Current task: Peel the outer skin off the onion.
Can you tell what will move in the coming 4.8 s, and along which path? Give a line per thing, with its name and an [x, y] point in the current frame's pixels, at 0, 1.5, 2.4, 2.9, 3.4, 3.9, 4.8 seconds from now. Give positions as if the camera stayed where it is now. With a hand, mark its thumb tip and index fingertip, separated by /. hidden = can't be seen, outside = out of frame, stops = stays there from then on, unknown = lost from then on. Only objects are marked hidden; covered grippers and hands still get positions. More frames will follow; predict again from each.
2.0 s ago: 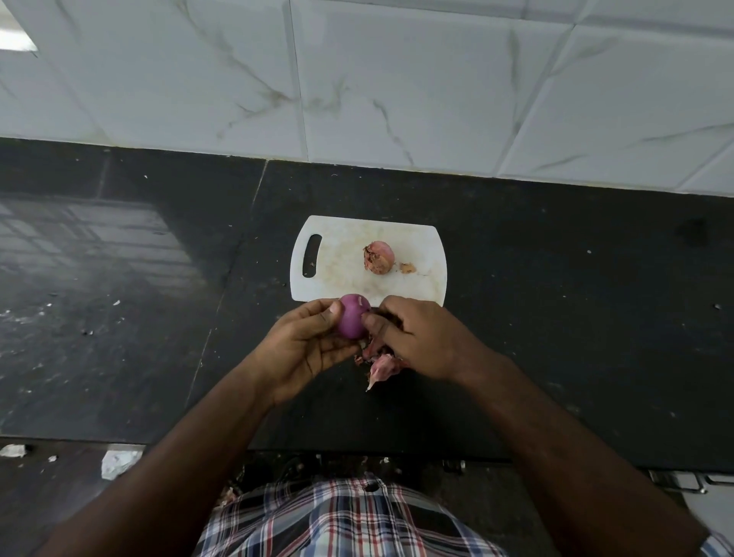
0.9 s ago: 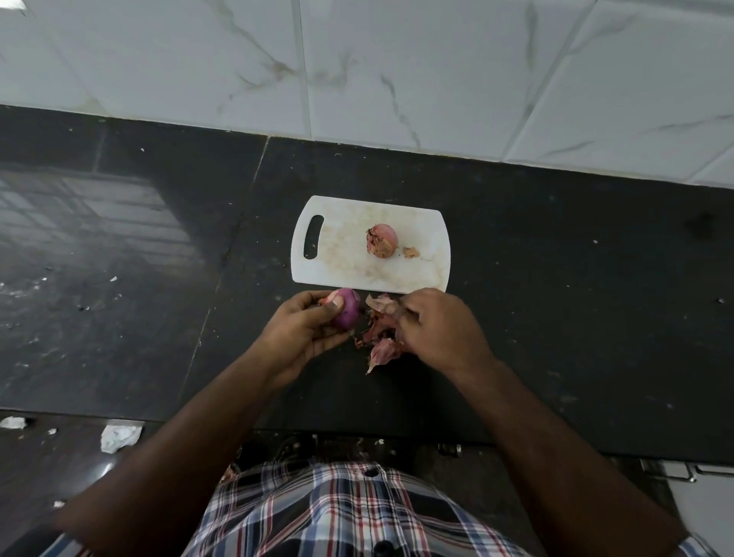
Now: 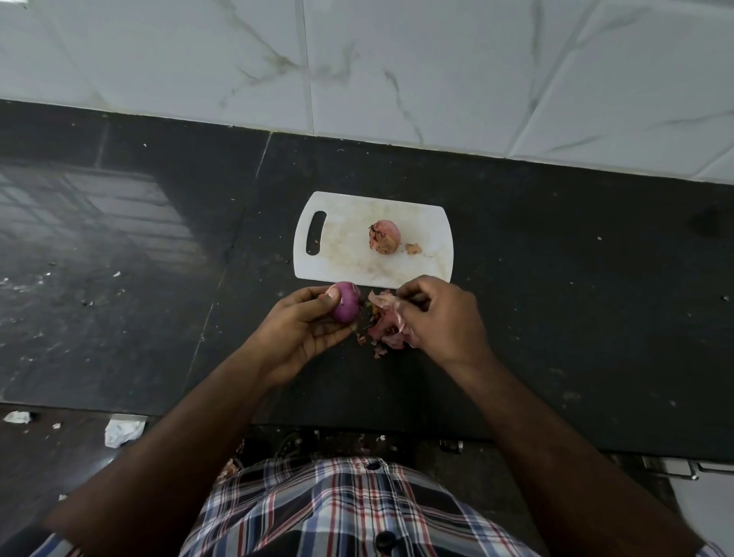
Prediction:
purple onion: [344, 302] [368, 296] [361, 290] [340, 285] [348, 291] [355, 293] [353, 285]
left hand: [339, 296]/[347, 293] [366, 296]/[366, 284] [361, 287]/[362, 272] [342, 291]/[335, 267] [341, 291]/[347, 275] [357, 296]/[352, 273] [362, 295]/[350, 265]
right hand: [400, 300]/[398, 293] [399, 282]/[386, 284] [385, 288]/[380, 278] [375, 297]/[368, 305] [377, 288]/[377, 277] [377, 293]/[378, 294] [372, 293]/[368, 293]

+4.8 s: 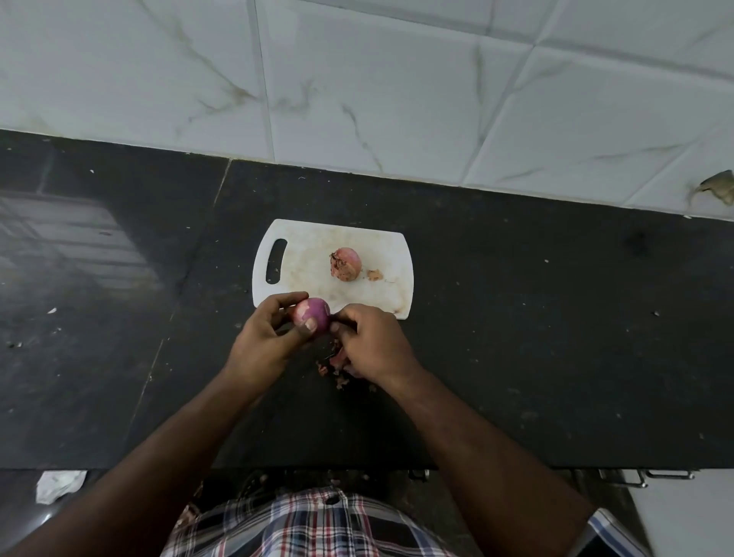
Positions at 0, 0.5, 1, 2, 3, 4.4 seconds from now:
left hand: [321, 326]/[309, 295] [315, 330]/[302, 299] [309, 335]/[300, 295] [318, 340]/[313, 294] [328, 348]/[328, 297] [305, 320]/[327, 300]
right hand: [332, 323]/[328, 323] [324, 319]/[324, 333] [339, 319]/[344, 322] [335, 311]/[331, 315] [332, 330]/[342, 312] [335, 302]/[332, 284]

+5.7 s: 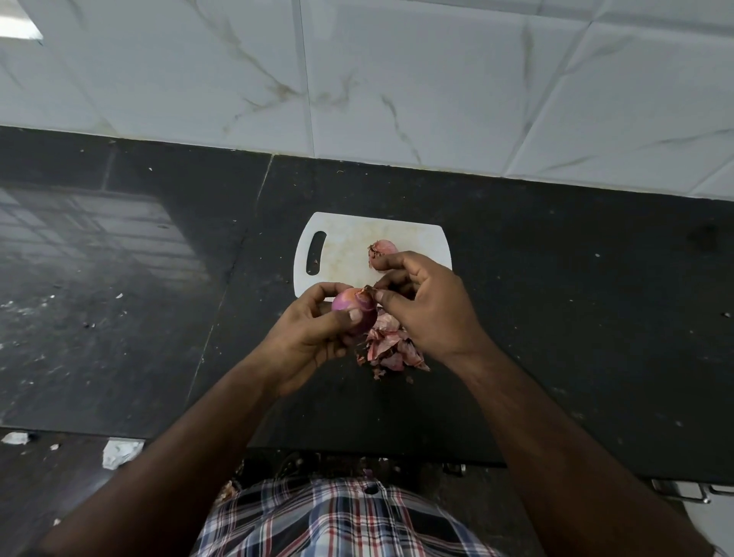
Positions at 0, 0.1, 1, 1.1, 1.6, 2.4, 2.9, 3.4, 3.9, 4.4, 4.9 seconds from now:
purple onion: [354, 310] [356, 311] [340, 298] [344, 300] [348, 305] [355, 305] [356, 301] [348, 302] [345, 306] [346, 311] [345, 313]
left hand: [360, 318]/[357, 295] [355, 312]/[361, 297] [355, 309]/[353, 283] [359, 314]/[351, 285] [344, 319]/[351, 290] [353, 312]/[355, 287] [350, 303]/[356, 282] [348, 314]/[349, 286] [344, 315]/[357, 286] [339, 325]/[352, 291] [361, 334]/[356, 290]
right hand: [379, 292]/[373, 263] [381, 288]/[373, 261] [364, 292]/[363, 265] [367, 288]/[363, 264] [402, 281]/[400, 270] [360, 294]/[361, 283] [368, 298]/[366, 283] [378, 286]/[377, 287] [365, 291]/[361, 285] [394, 281]/[381, 272] [349, 308]/[357, 295]

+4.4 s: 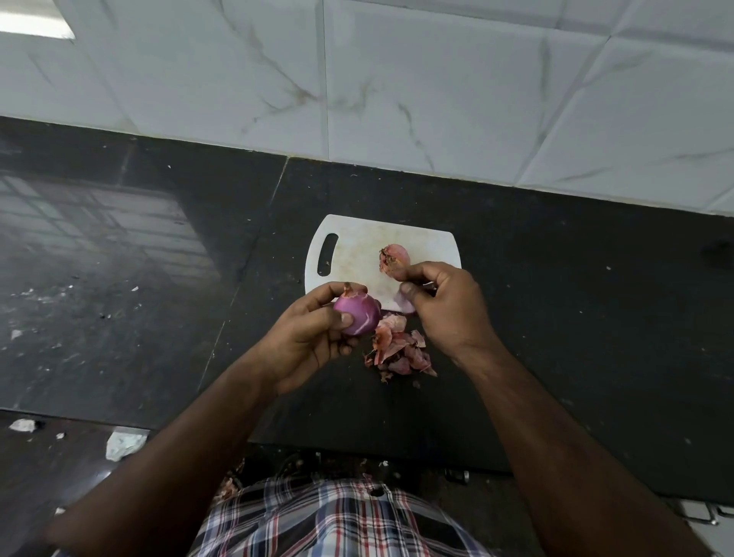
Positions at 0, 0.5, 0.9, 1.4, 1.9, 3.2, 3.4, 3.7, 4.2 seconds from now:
purple onion: [358, 312] [357, 314] [354, 314] [358, 319] [360, 319] [360, 328] [357, 325] stops
left hand: [352, 325]/[364, 292] [372, 335]/[369, 292] [367, 330]/[356, 293] [363, 331]/[363, 300] [363, 344]/[363, 301] [353, 335]/[368, 303] [351, 319]/[362, 293] [359, 331]/[358, 296] [348, 334]/[363, 298]
right hand: [406, 284]/[394, 275] [361, 309]/[370, 297] [367, 311]/[370, 296] [396, 300]/[386, 292] [367, 319]/[379, 294] [395, 305]/[385, 287] [392, 305]/[381, 290] [406, 296]/[394, 280] [421, 305]/[408, 295]

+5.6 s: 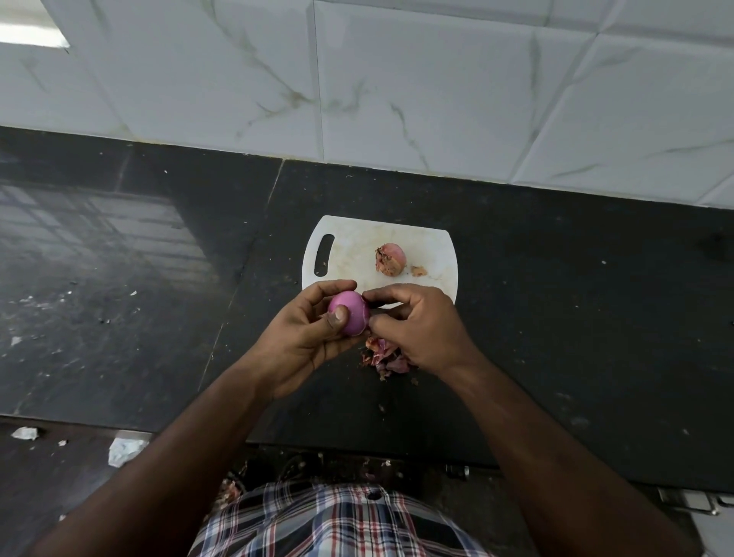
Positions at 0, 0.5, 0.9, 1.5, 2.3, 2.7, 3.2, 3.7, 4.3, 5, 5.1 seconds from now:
left hand: [353, 309]/[357, 287] [365, 318]/[364, 287] [368, 324]/[363, 292] [362, 325]/[363, 292] [373, 330]/[366, 292] [366, 334]/[364, 298] [370, 338]/[367, 298] [369, 344]/[365, 305] [375, 341]/[370, 302] [359, 332]/[367, 299] [361, 338]/[369, 303]
right hand: [370, 318]/[364, 294] [370, 321]/[365, 294] [367, 320]/[367, 293] [378, 309]/[370, 292] [389, 306]/[379, 295] [389, 311]/[382, 292] [374, 308]/[367, 293] [377, 306]/[368, 293] [386, 306]/[383, 286] [364, 325]/[368, 309] [372, 331]/[369, 311]

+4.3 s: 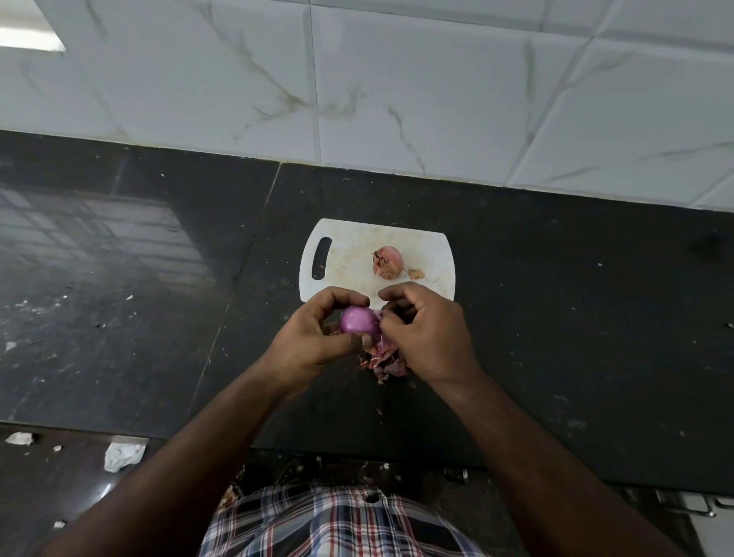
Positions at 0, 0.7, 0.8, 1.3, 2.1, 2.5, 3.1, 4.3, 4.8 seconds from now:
left hand: [373, 345]/[367, 306] [356, 336]/[364, 303] [358, 342]/[366, 307] [370, 351]/[374, 314] [368, 337]/[362, 304] [349, 310]/[359, 301] [360, 316]/[364, 304] [350, 312]/[364, 299] [361, 320]/[367, 298]
right hand: [383, 309]/[380, 289] [361, 329]/[366, 313] [369, 335]/[367, 315] [379, 333]/[371, 313] [389, 320]/[382, 293] [368, 320]/[375, 291] [371, 320]/[366, 295] [367, 321]/[369, 295] [361, 330]/[363, 302]

